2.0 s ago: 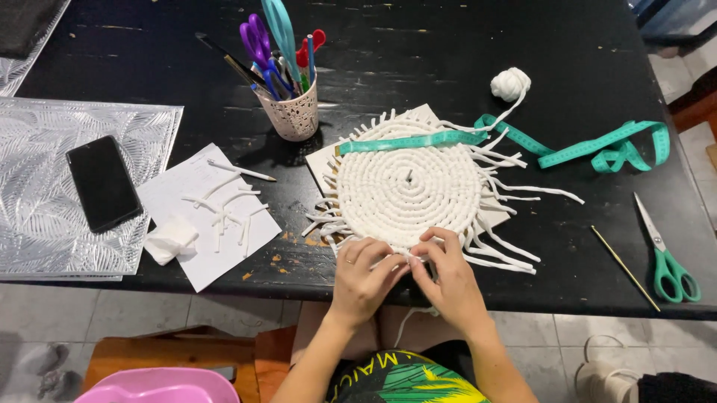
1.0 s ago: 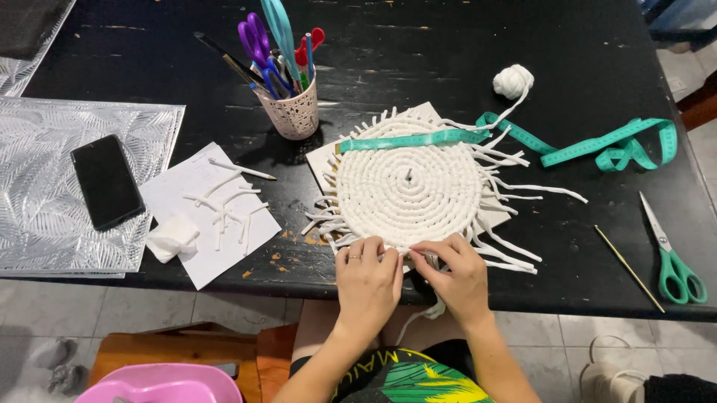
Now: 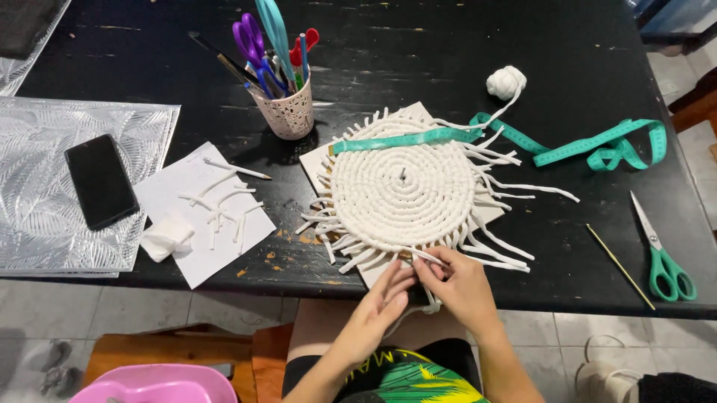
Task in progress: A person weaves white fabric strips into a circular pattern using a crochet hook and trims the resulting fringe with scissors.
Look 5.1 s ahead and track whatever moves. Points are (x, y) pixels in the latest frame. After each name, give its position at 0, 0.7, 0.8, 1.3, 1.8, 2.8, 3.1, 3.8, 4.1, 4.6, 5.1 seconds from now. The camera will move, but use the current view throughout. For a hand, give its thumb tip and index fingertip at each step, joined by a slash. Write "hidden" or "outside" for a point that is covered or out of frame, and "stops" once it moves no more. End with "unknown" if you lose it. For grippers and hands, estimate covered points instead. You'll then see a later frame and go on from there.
left hand: (403, 298)/(400, 260) (393, 207)/(396, 190) (410, 240)/(408, 235) (401, 252)/(398, 252) (420, 291)/(384, 292) (396, 252)/(398, 257) (390, 263)/(393, 266) (418, 247)/(419, 235) (416, 248)/(413, 247) (406, 260)/(402, 258) (417, 284)/(396, 280)
right hand: (418, 265)/(417, 263) (421, 256)/(419, 254) (420, 252)/(422, 241) (416, 265)/(416, 257) (416, 267)/(418, 264) (421, 256)/(417, 251) (413, 252)/(415, 247) (415, 258)/(430, 239) (416, 255)/(419, 248) (417, 256)/(420, 262) (418, 259)/(419, 257)

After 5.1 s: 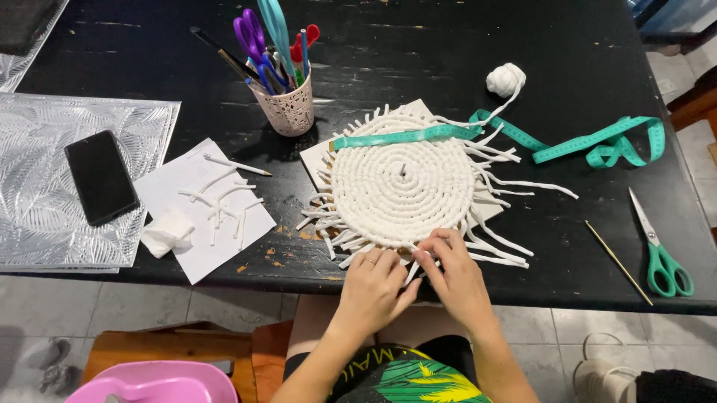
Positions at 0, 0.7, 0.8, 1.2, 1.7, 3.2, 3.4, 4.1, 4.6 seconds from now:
left hand: (418, 279)/(397, 275) (401, 254)/(402, 250) (399, 253)/(401, 250) (391, 269)/(390, 268) (415, 243)/(408, 238) (423, 243)/(421, 240) (418, 245)/(418, 239) (438, 299)/(409, 288) (410, 249)/(408, 251)
right hand: (420, 254)/(420, 252) (421, 253)/(422, 243) (422, 249)/(422, 241) (422, 245)/(425, 242) (425, 244)/(427, 240) (434, 241)/(437, 237) (427, 254)/(428, 250) (431, 254)/(430, 254) (436, 254)/(435, 245)

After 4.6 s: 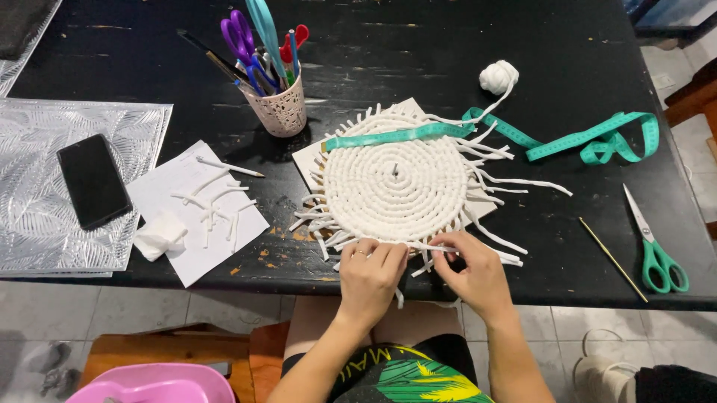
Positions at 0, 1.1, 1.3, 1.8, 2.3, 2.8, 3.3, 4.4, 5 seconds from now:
left hand: (404, 249)/(402, 250) (385, 291)/(388, 291) (415, 247)/(417, 244) (421, 242)/(415, 238) (410, 245)/(412, 238) (410, 241)/(407, 239) (414, 250)/(414, 247) (409, 250)/(401, 264) (427, 295)/(411, 233)
right hand: (430, 253)/(429, 244) (416, 247)/(418, 244) (429, 240)/(423, 240) (426, 246)/(427, 238) (421, 250)/(422, 242) (419, 249)/(433, 245) (419, 251)/(430, 241) (428, 242)/(426, 238) (439, 233)/(429, 207)

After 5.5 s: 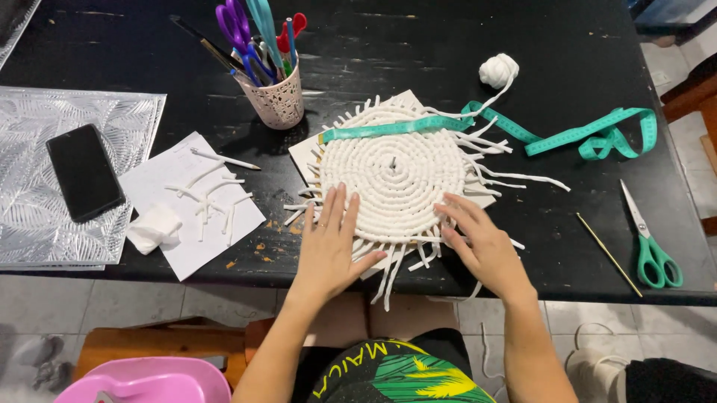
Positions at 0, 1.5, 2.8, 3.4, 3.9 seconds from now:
left hand: (388, 256)/(356, 196) (326, 256)/(324, 246) (352, 284)/(341, 296) (325, 207)/(324, 194) (344, 240)/(339, 219)
right hand: (443, 230)/(434, 207) (395, 274)/(411, 266) (408, 253)/(408, 249) (379, 244)/(378, 215) (406, 236)/(409, 218)

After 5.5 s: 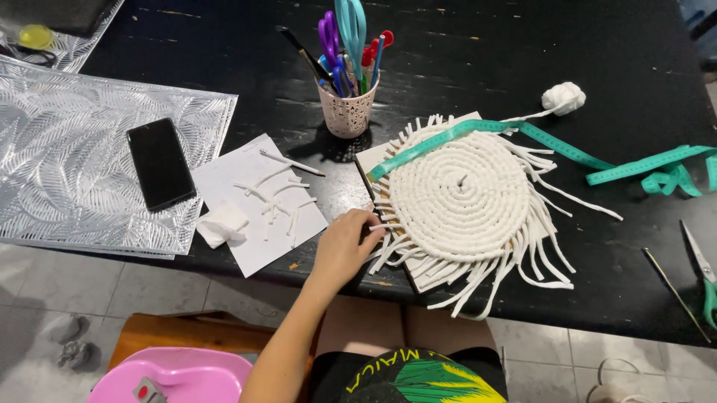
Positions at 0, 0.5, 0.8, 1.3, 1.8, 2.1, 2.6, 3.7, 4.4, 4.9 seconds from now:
green-handled scissors: (704, 272) (617, 292) (567, 303) (487, 322) (409, 292) (404, 271) (394, 257) (438, 270) (427, 299) (401, 275)
left hand: (385, 231)/(377, 228) (359, 244)/(355, 240) (350, 233)/(346, 230) (381, 230)/(378, 231) (377, 229)/(376, 239) (376, 227)/(375, 235) (377, 228)/(378, 232) (380, 233)/(375, 235) (381, 237)/(374, 244) (378, 236)/(377, 246)

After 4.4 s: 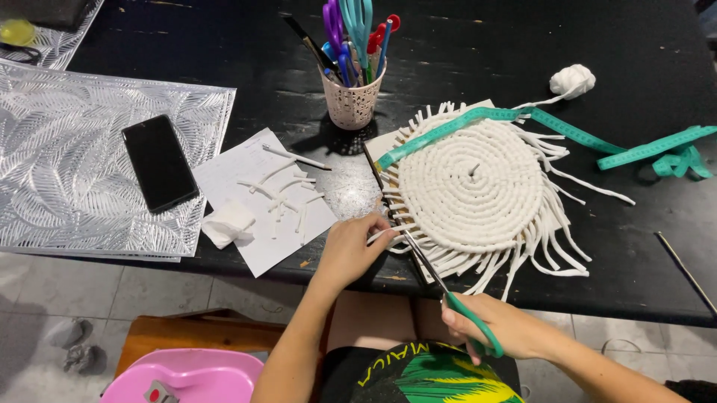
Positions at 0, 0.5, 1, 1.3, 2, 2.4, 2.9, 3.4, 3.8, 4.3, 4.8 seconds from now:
green-handled scissors: (445, 292) (418, 269) (413, 259) (412, 260) (457, 292) (456, 302) (436, 278) (428, 271) (428, 273) (425, 270) (475, 304)
left hand: (395, 230)/(387, 238) (391, 229)/(390, 240) (393, 234)/(393, 235) (393, 234)/(393, 236) (401, 235)/(393, 234) (402, 248)/(397, 252) (401, 245)/(399, 252) (403, 245)/(402, 253) (403, 249)/(402, 253) (402, 249)/(402, 253) (409, 255)/(397, 238)
right hand: (441, 312)/(461, 330) (409, 279)/(435, 316) (407, 268)/(420, 297) (407, 270)/(421, 298) (451, 315)/(471, 332) (454, 328)/(474, 345) (429, 291)/(456, 311) (421, 285)/(449, 300) (422, 284)/(437, 306) (419, 281)/(438, 302) (473, 333)/(494, 346)

